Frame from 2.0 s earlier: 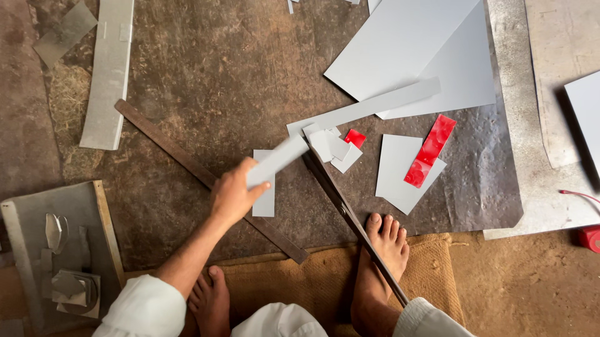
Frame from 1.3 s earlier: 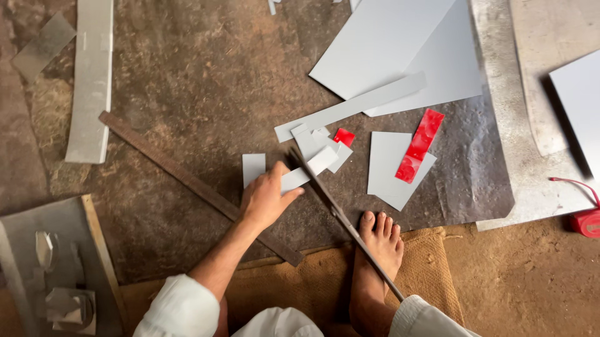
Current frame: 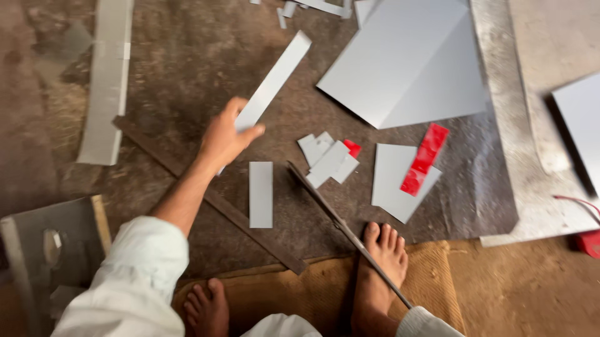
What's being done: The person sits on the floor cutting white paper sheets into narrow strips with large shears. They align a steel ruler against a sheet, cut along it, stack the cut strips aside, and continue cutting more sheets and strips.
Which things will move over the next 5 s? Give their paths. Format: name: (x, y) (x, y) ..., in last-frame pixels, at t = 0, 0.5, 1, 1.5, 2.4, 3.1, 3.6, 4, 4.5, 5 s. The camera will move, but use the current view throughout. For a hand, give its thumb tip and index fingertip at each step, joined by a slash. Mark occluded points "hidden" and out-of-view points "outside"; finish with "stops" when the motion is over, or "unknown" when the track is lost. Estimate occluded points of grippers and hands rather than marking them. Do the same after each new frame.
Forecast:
large metal shears: (341, 226) (337, 208) (332, 209) (331, 211) (332, 211) (337, 215) (335, 226) (322, 229) (331, 222) (337, 213)
long white strip: (267, 91) (283, 186) (277, 168) (272, 186) (263, 191) (302, 183) (270, 150) (314, 142) stops
red strip: (424, 159) (424, 159) (424, 159) (424, 159) (424, 159) (424, 159) (424, 159) (424, 159) (450, 166) (277, 142)
left hand: (265, 124)/(253, 107) (257, 223)/(249, 198) (269, 193)/(257, 176) (243, 207)/(243, 210) (233, 194)/(238, 185) (283, 191)/(284, 183) (261, 153)/(260, 146) (437, 194)/(409, 169) (438, 183)/(424, 170) (263, 146)/(261, 140)
right hand: (372, 244)/(374, 229) (373, 237)/(379, 222) (373, 240)/(375, 225) (374, 241)/(376, 227) (373, 241)/(377, 224) (373, 241)/(378, 225) (371, 241)/(374, 229) outside/(413, 328) (421, 322)/(411, 303) (376, 246)/(379, 228)

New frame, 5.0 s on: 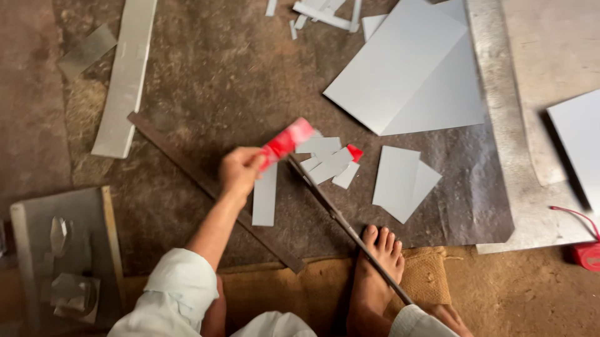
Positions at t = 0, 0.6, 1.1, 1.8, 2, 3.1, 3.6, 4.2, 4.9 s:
red strip: (283, 144) (263, 173) (335, 171) hidden hidden hidden hidden hidden hidden
bunch of white and red cut pieces: (330, 162) (330, 162) (339, 170) (343, 184) (344, 188) (390, 202) (392, 204) (466, 154) (565, 19)
left hand: (269, 145)/(268, 140) (262, 173)/(261, 167) (342, 171)/(330, 137) (343, 192)/(339, 161) (335, 196)/(341, 168) (332, 202)/(336, 183) (350, 200)/(349, 186) (428, 98)/(426, 87) (482, 56)/(475, 27)
right hand: (374, 250)/(378, 233) (369, 247)/(374, 232) (350, 193)/(371, 163) (339, 196)/(354, 171) (340, 198)/(354, 178) (396, 214)/(398, 200) (394, 216)/(394, 203) (458, 167)/(455, 163) (550, 44)/(547, 45)

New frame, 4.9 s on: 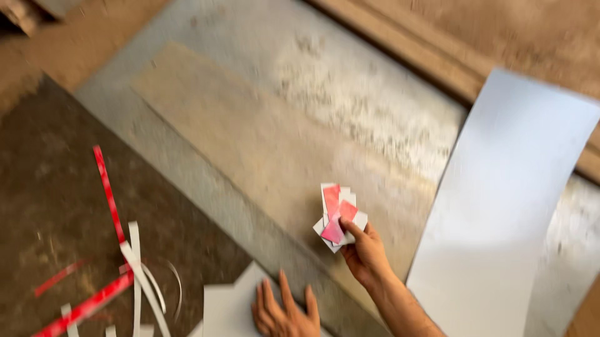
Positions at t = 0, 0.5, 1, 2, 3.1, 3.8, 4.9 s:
bunch of white and red cut pieces: (338, 216) outside hidden hidden hidden hidden hidden
large white sheet: (255, 279) hidden hidden outside outside stops
right hand: (347, 220)/(347, 212) outside (407, 281)/(399, 277) outside/(359, 333) outside outside outside

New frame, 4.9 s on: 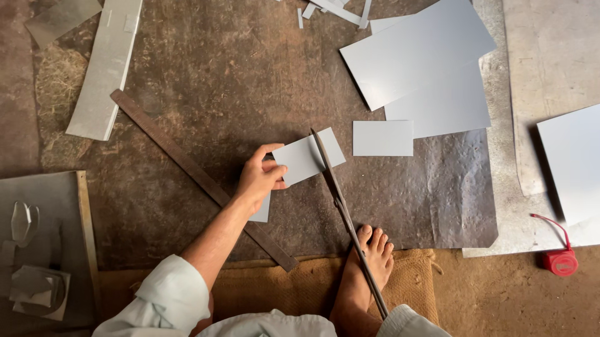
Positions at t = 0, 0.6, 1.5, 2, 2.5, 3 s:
large metal shears: (339, 202) (346, 209) (340, 218) (334, 219) (330, 207) (335, 205)
small white rectangular sheet: (307, 156) (281, 110) (309, 144) (310, 135) hidden hidden
small white rectangular sheet: (382, 139) (382, 139) (382, 139) (377, 119) (290, 164) (263, 123)
left hand: (288, 165)/(284, 142) (274, 114)/(263, 101) (313, 131)/(301, 111) (360, 111)/(359, 92) (271, 168)/(265, 155) (252, 130)/(242, 115)

